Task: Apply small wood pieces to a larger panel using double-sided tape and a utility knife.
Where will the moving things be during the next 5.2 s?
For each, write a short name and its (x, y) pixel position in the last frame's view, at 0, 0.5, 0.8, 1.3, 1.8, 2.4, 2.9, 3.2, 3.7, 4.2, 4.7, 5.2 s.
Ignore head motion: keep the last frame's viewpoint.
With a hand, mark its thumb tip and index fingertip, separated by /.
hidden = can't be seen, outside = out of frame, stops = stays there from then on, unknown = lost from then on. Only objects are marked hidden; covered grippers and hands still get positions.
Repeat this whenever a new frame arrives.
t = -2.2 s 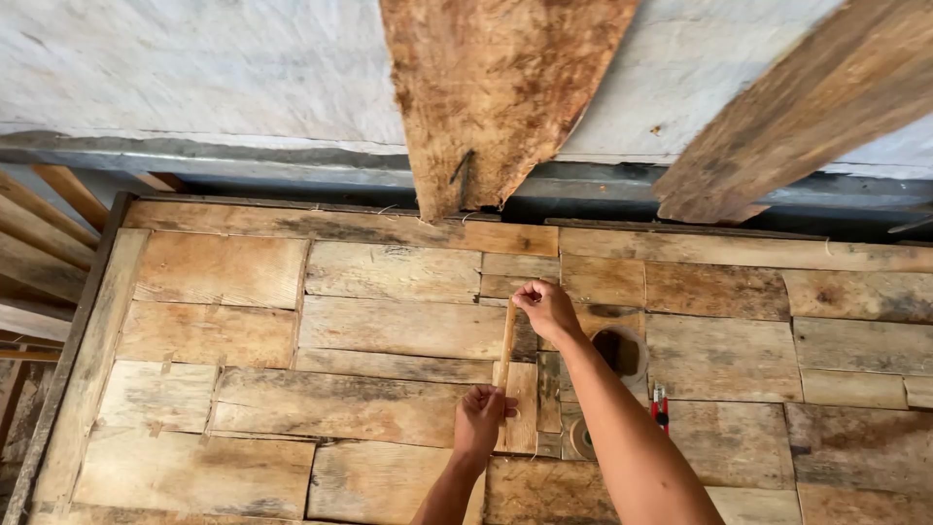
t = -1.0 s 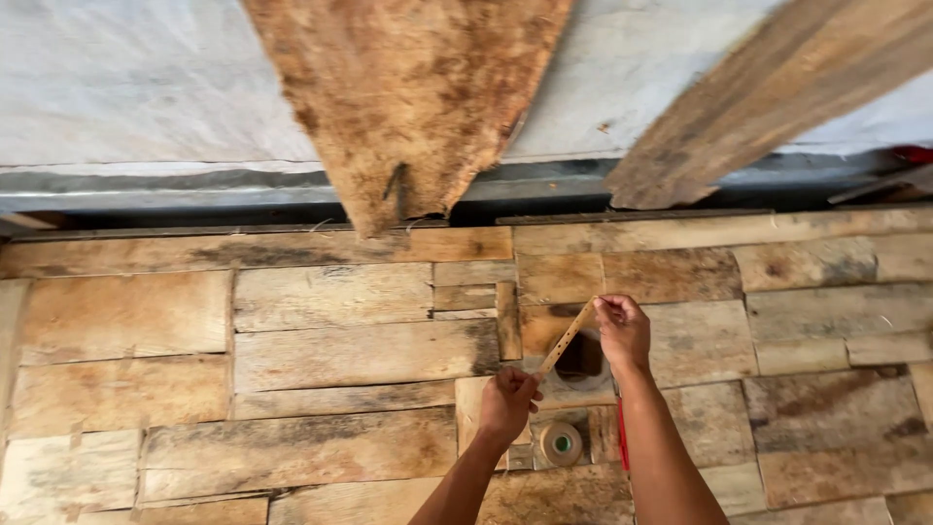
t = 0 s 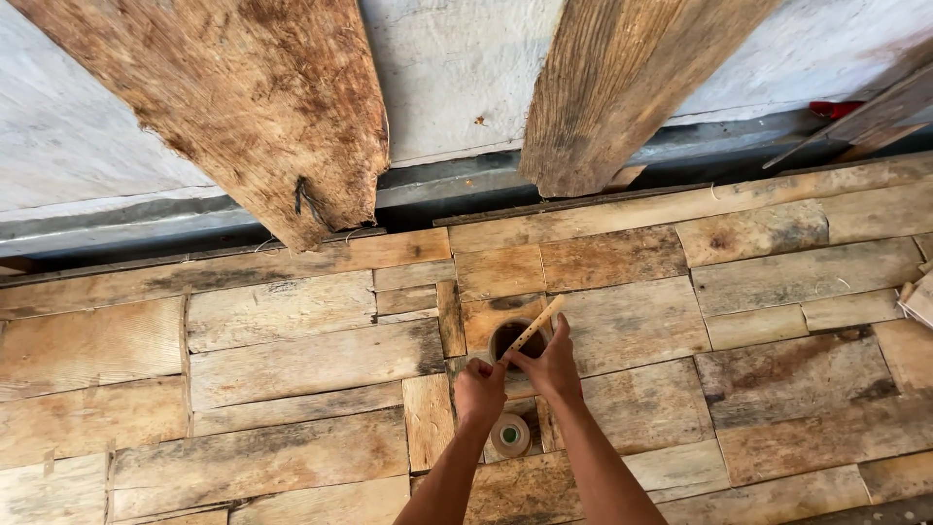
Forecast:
strip of brown tape: (532, 330) (526, 333) (507, 352) (485, 373) (477, 385) (440, 373) (383, 339) (378, 338) (380, 339) (379, 317) stops
left hand: (506, 357)/(494, 380) (504, 365)/(494, 383) (492, 384)/(484, 402) (463, 411)/(457, 434) (454, 425)/(448, 448) (425, 424)/(429, 430) (388, 383)/(393, 395) (380, 378)/(386, 389) (383, 383)/(388, 393) (380, 357)/(389, 367) stops
right hand: (504, 354)/(564, 314) (507, 347)/(566, 318) (509, 338)/(566, 319) (533, 338)/(543, 333) (504, 339)/(503, 334) (452, 317)/(458, 314) (369, 283)/(374, 281) (364, 288)/(367, 285) (365, 286)/(367, 287) (369, 263)/(376, 262) stops

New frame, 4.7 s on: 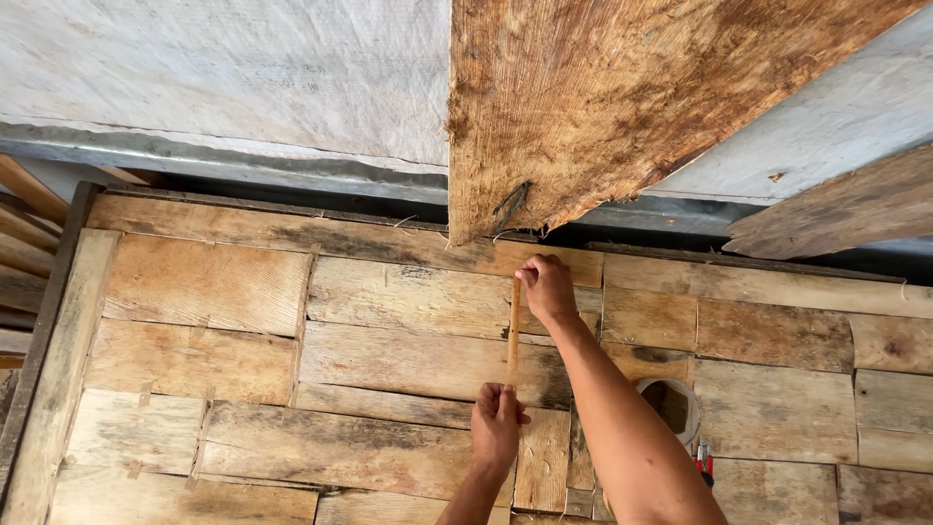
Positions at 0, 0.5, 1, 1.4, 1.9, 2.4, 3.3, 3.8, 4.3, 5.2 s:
left hand: (507, 385)/(513, 397) (504, 382)/(511, 394) (505, 382)/(510, 393) (509, 385)/(512, 399) (495, 325)/(492, 295) (485, 321)/(496, 275) (494, 314)/(505, 273) stops
right hand: (518, 271)/(524, 270) (515, 269)/(519, 272) (515, 270)/(521, 272) (516, 270)/(522, 270) (516, 271)/(523, 269) (529, 266)/(531, 255) (536, 298)/(533, 285) (542, 305)/(526, 276) (551, 306)/(518, 266) (522, 269)/(537, 270)

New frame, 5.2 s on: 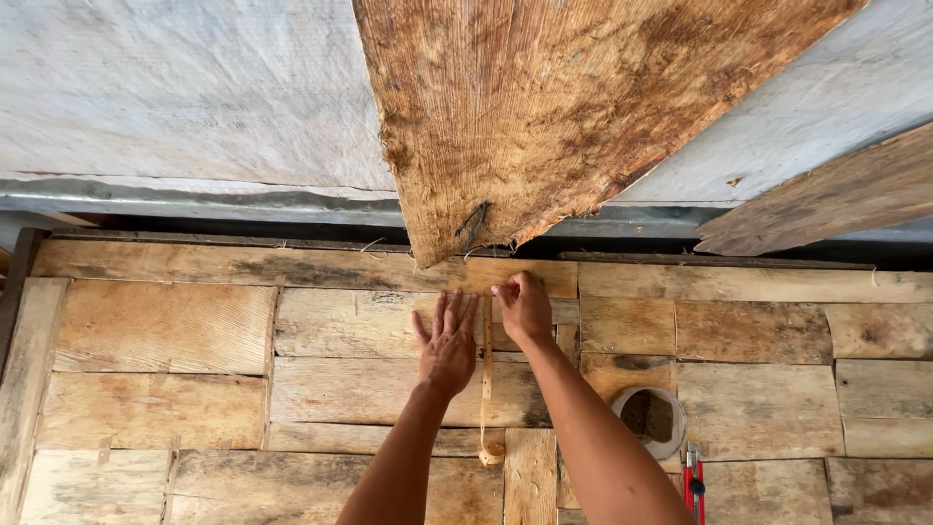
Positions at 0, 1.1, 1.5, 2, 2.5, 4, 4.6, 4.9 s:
right hand: (493, 288)/(507, 288) (485, 297)/(510, 293) (495, 298)/(509, 302) (496, 315)/(506, 312) (503, 342)/(512, 333) (502, 341)/(511, 326) (493, 315)/(504, 316) (493, 315)/(504, 317)

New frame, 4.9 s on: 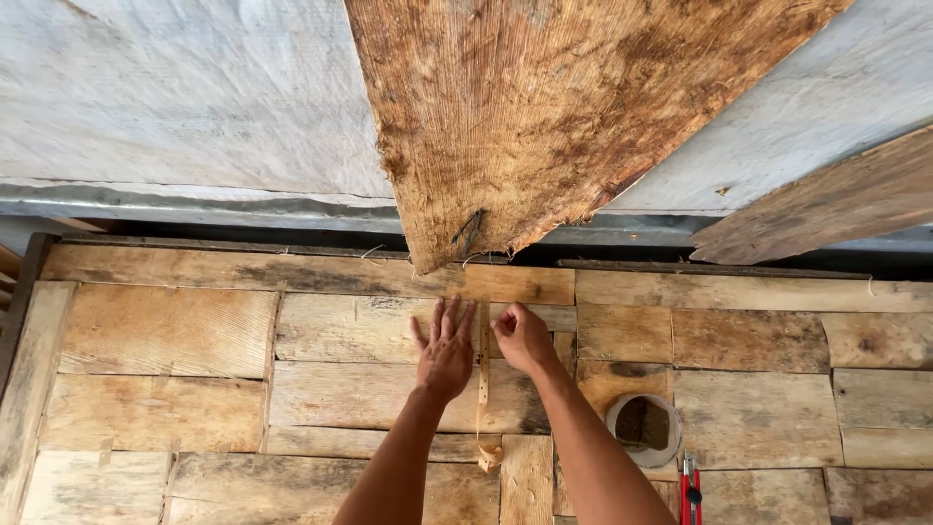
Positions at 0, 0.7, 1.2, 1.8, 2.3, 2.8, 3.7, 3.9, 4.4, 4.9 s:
left hand: (466, 341)/(470, 299) (465, 340)/(470, 300) (466, 341)/(471, 299) (463, 340)/(469, 300) (465, 336)/(467, 308) (469, 330)/(466, 317) (483, 329)/(469, 320) (486, 332)/(468, 320) (488, 333)/(468, 319) (490, 338)/(468, 319)
right hand: (492, 323)/(504, 325) (479, 303)/(508, 323) (480, 319)/(507, 324) (481, 321)/(506, 320) (496, 337)/(506, 335) stops

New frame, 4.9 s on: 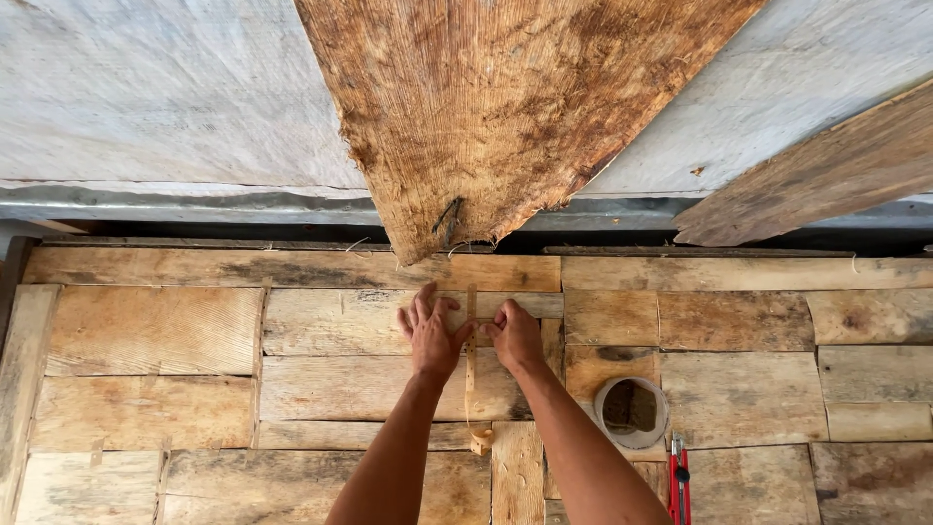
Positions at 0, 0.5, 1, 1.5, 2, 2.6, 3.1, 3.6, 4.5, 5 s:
left hand: (477, 327)/(455, 308) (470, 336)/(458, 309) (471, 335)/(458, 308) (471, 335)/(457, 310) (474, 333)/(458, 310) (474, 345)/(461, 309) (475, 342)/(461, 309) (477, 348)/(462, 309) (481, 377)/(466, 304) (471, 346)/(468, 306)
right hand: (480, 327)/(498, 325) (483, 338)/(495, 332) (480, 357)/(493, 331) (483, 353)/(492, 335) stops

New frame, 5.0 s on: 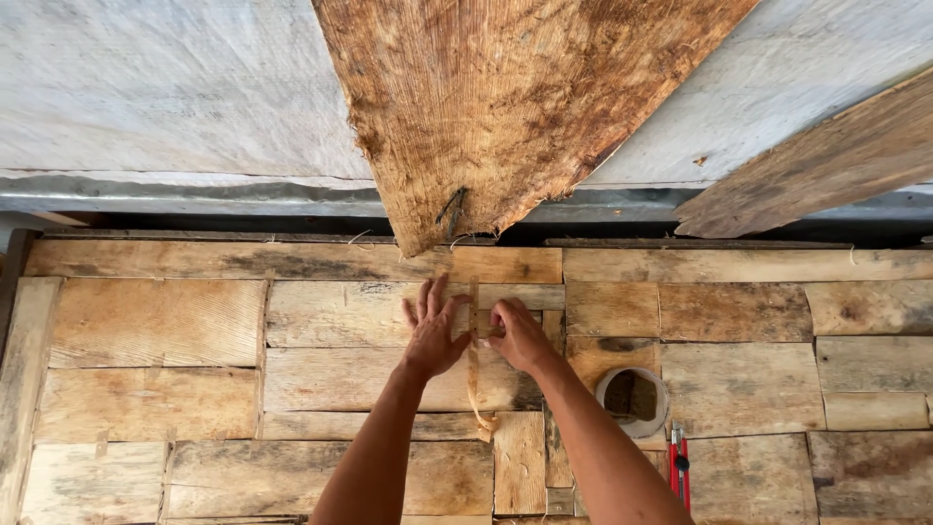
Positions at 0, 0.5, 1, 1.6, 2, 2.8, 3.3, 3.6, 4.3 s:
strip of brown tape: (472, 365) (472, 365) (472, 365) (472, 365) (472, 365) (475, 369) (476, 370) (475, 368) (498, 391)
left hand: (472, 338)/(470, 300) (461, 328)/(470, 300) (461, 329)/(470, 301) (463, 326)/(466, 300) (455, 344)/(451, 335) (479, 380)/(469, 403) (482, 383)/(473, 398) (489, 379)/(481, 394) (512, 400)/(504, 416)
right hand: (486, 342)/(494, 325) (470, 349)/(493, 324) (466, 359)/(492, 324) (469, 355)/(492, 319) (469, 357)/(495, 323) (474, 351)/(496, 325) (468, 359)/(494, 324) (467, 357)/(492, 322) (467, 345)/(493, 324)

